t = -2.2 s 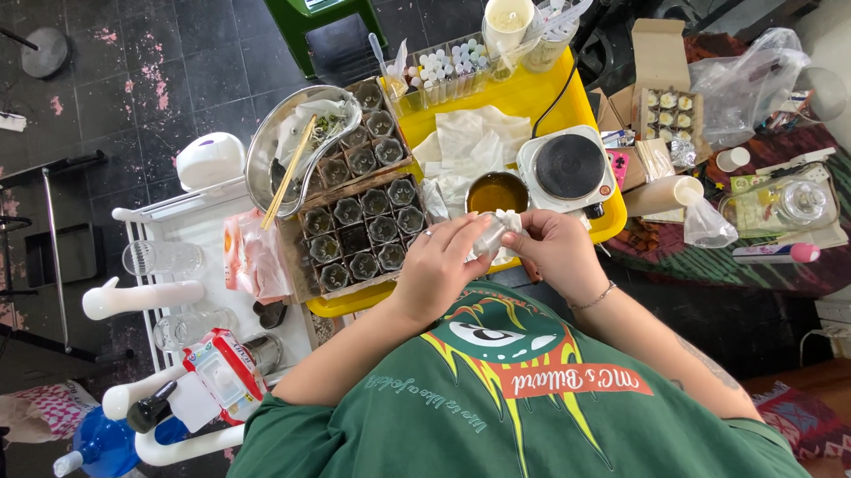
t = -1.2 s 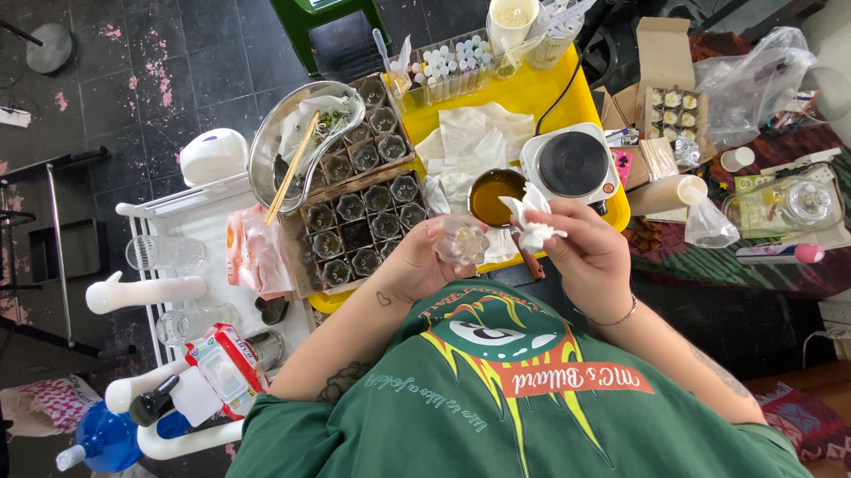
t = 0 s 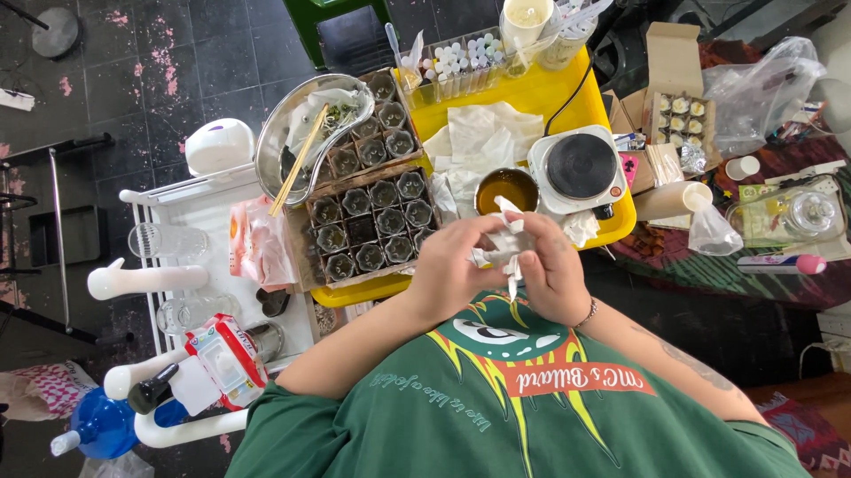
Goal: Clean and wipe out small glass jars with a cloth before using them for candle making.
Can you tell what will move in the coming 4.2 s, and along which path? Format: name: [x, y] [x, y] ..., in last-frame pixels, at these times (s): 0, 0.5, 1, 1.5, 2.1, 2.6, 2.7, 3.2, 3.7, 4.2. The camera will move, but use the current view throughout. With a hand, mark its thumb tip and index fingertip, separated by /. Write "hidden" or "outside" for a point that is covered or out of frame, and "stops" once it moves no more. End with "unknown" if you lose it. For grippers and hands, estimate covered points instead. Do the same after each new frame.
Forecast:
crumpled white wiping cloth: [509, 242] [521, 248] [523, 242] [556, 251] [526, 245] [556, 234] [553, 238] [545, 242] stops
small faceted glass jar: [493, 246] [508, 269] [471, 226] [477, 247] [483, 256] [355, 225] [352, 224] [359, 225] stops
left hand: [507, 269]/[498, 222] [513, 280]/[524, 254] [455, 221]/[469, 203] [451, 226]/[488, 226] [474, 250]/[477, 237] [372, 229]/[349, 208] [368, 226]/[341, 208] [374, 240]/[344, 211] [378, 268]/[347, 252] [376, 270]/[351, 260]
right hand: [523, 249]/[514, 218] [523, 226]/[506, 234] [537, 220]/[527, 233] [544, 262]/[556, 244] [517, 251]/[527, 235] [562, 235]/[534, 225] [553, 237]/[532, 219] [541, 240]/[529, 223] [534, 240]/[521, 227] [541, 239]/[530, 229]

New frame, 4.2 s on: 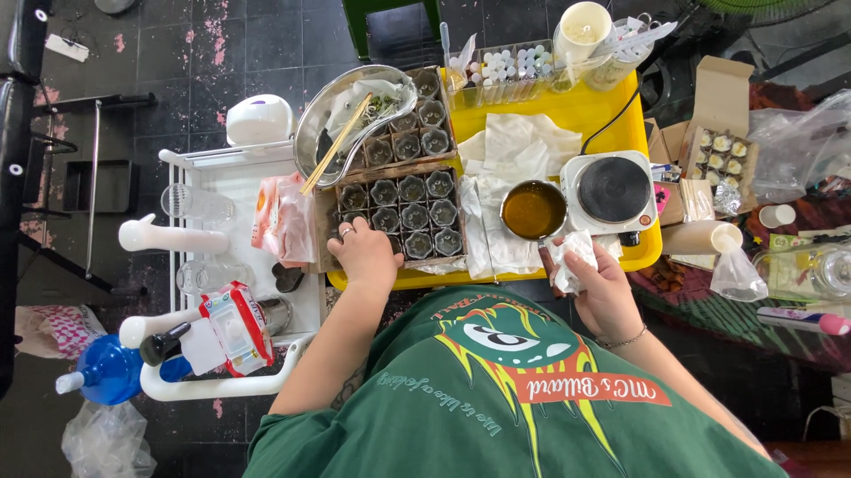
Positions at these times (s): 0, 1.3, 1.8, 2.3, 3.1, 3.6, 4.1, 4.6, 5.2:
crumpled white wiping cloth: [573, 259] [534, 231] [534, 228] [585, 247] [539, 260] [539, 253] [569, 230] [571, 265] [539, 242]
small faceted glass jar: [390, 246] [528, 236] [522, 217] [479, 235] [521, 253] [526, 260] [541, 276] [537, 267] [522, 245]
left hand: [399, 261]/[375, 249] [526, 264]/[520, 221] [513, 240]/[510, 201] [443, 231]/[482, 231] [488, 252]/[516, 229] [507, 264]/[521, 239] [518, 291]/[535, 245] [502, 286]/[525, 242] [527, 264]/[523, 221]
right hand: [571, 254]/[560, 242] [552, 229]/[535, 211] [551, 221]/[536, 218] [601, 235]/[580, 226] [548, 275]/[549, 258] [547, 256]/[540, 247] [593, 220]/[579, 202] [586, 275]/[585, 276] [547, 260]/[546, 224]

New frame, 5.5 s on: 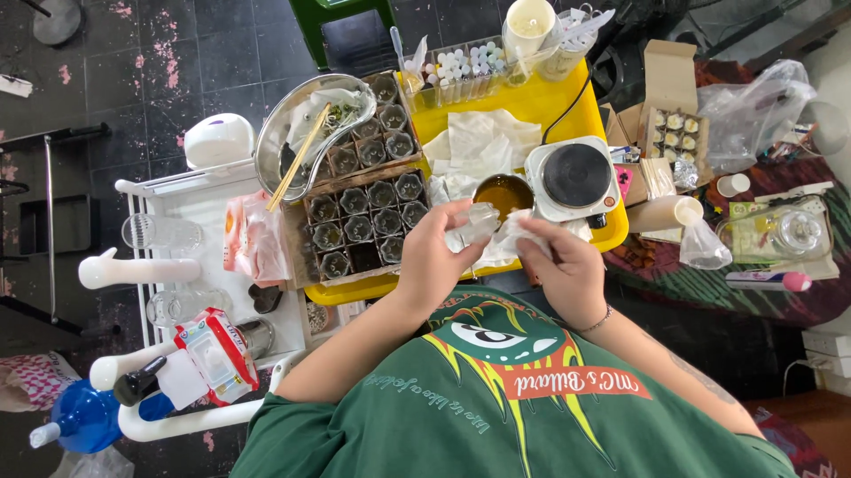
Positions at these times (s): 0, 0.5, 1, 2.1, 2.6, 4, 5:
crumpled white wiping cloth: [509, 239] [495, 250] [484, 250] [511, 273] [498, 256] [516, 262] [519, 263]
small faceted glass jar: [472, 226] [486, 257] [475, 259] [493, 276] [481, 272] [364, 252] [364, 252]
left hand: [484, 240]/[465, 203] [504, 280]/[472, 202] [484, 279]/[477, 215] [508, 294]/[517, 249] [485, 296]/[474, 235] [338, 214]/[305, 201] [336, 207]/[307, 206]
right hand: [524, 250]/[524, 227] [512, 238]/[496, 227] [503, 243]/[489, 232] [508, 246]/[489, 252] [505, 225]/[503, 246] [519, 239]/[509, 256] [526, 242]/[512, 251]

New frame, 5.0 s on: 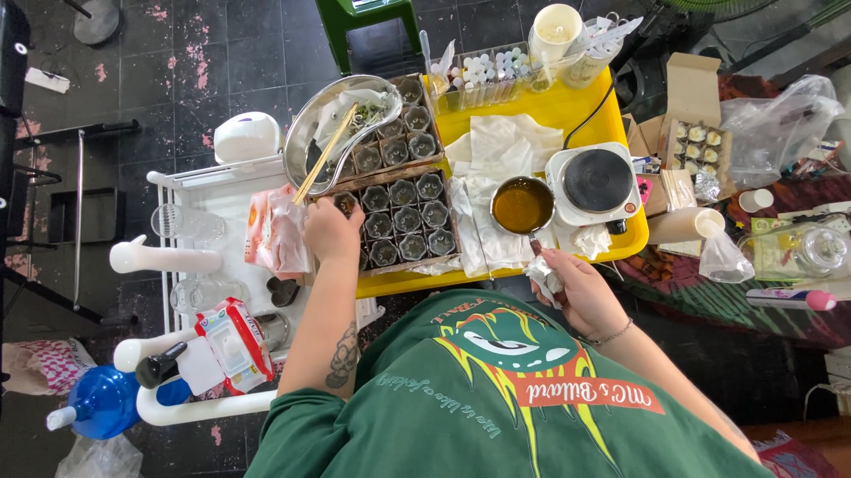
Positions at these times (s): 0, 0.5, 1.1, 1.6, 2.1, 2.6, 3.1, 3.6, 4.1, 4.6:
crumpled white wiping cloth: [543, 274] [538, 261] [520, 251] [544, 265] [548, 262] [556, 242] [553, 242] [548, 264] [556, 250] [565, 256]
small faceted glass jar: [344, 204] [418, 225] [498, 231] [515, 218] [546, 207] [546, 203] [550, 206] [534, 197] [527, 202] [518, 205]
left hand: [359, 209]/[331, 206] [402, 227]/[391, 222] [469, 237]/[470, 220] [485, 234]/[488, 207] [529, 226]/[515, 198] [525, 223]/[515, 198] [526, 232]/[521, 200] [518, 215]/[505, 196] [509, 209]/[500, 202] [495, 203]/[489, 208]
right hand: [551, 252]/[536, 261] [555, 235]/[530, 246] [546, 221]/[507, 217] [547, 245]/[526, 243] [533, 257]/[554, 242] [543, 243]/[566, 230] [545, 244]/[563, 229] [540, 258]/[557, 240] [554, 242]/[571, 227] [562, 253]/[547, 209]

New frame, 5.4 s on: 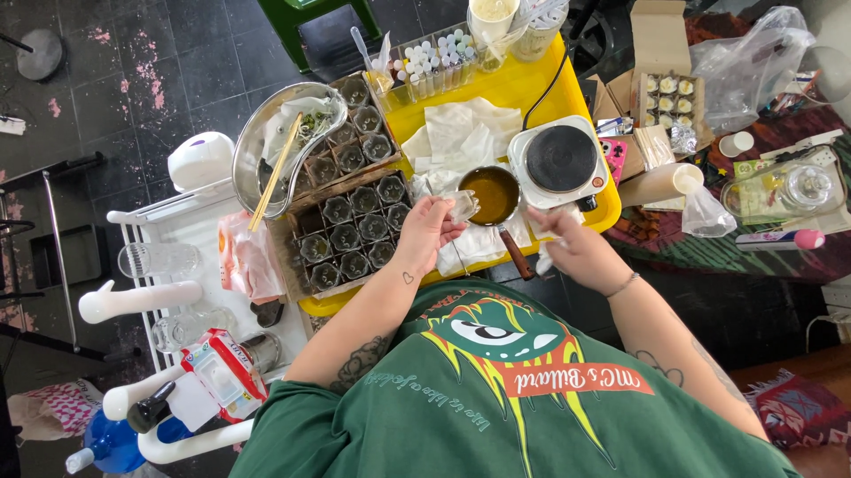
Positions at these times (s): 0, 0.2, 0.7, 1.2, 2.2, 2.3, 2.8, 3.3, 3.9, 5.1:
crumpled white wiping cloth: [547, 254] [564, 244] [520, 228] [486, 218] [470, 267] [469, 267] [499, 229] [493, 246] [492, 266] [457, 240]
small faceted glass jar: [460, 206] [461, 206] [457, 224] [463, 227] [468, 243] [470, 243] [466, 255] [477, 240] [462, 258] [457, 255]
left hand: [449, 201]/[446, 207] [448, 203]/[451, 203] [438, 222]/[454, 206] [453, 240]/[459, 215] [451, 239]/[469, 228] [457, 238]/[470, 226] [444, 247]/[476, 234] [481, 263]/[476, 225] [468, 280]/[466, 240] [469, 277]/[414, 205]
right hand: [549, 245]/[545, 227] [574, 221]/[571, 208] [520, 227]/[516, 215] [517, 204]/[482, 194] [489, 271]/[477, 240] [491, 271]/[484, 252] [512, 219]/[505, 212] [518, 222]/[496, 216] [498, 247]/[480, 239] [474, 241]/[463, 228]

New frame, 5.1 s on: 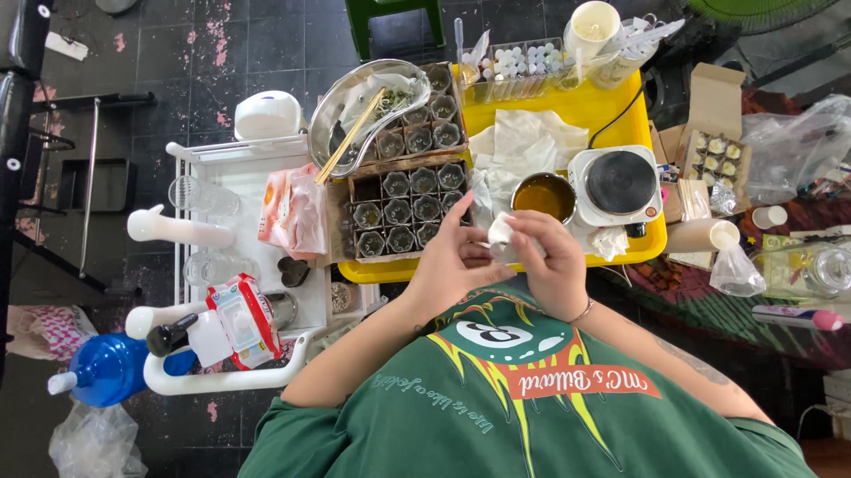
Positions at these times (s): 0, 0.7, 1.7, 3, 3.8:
crumpled white wiping cloth: [501, 232] [515, 238] [527, 242] [552, 246] [546, 243]
small faceted glass jar: [495, 248] [502, 250] [507, 250] [362, 194] [361, 193]
left hand: [504, 271]/[465, 192] [512, 267]/[483, 193] [517, 274]/[506, 204] [377, 198]/[344, 172] [380, 228]/[338, 212]
right hand: [518, 237]/[511, 222] [517, 245]/[505, 226] [512, 275]/[512, 229] [551, 245]/[542, 237] [546, 243]/[536, 233]

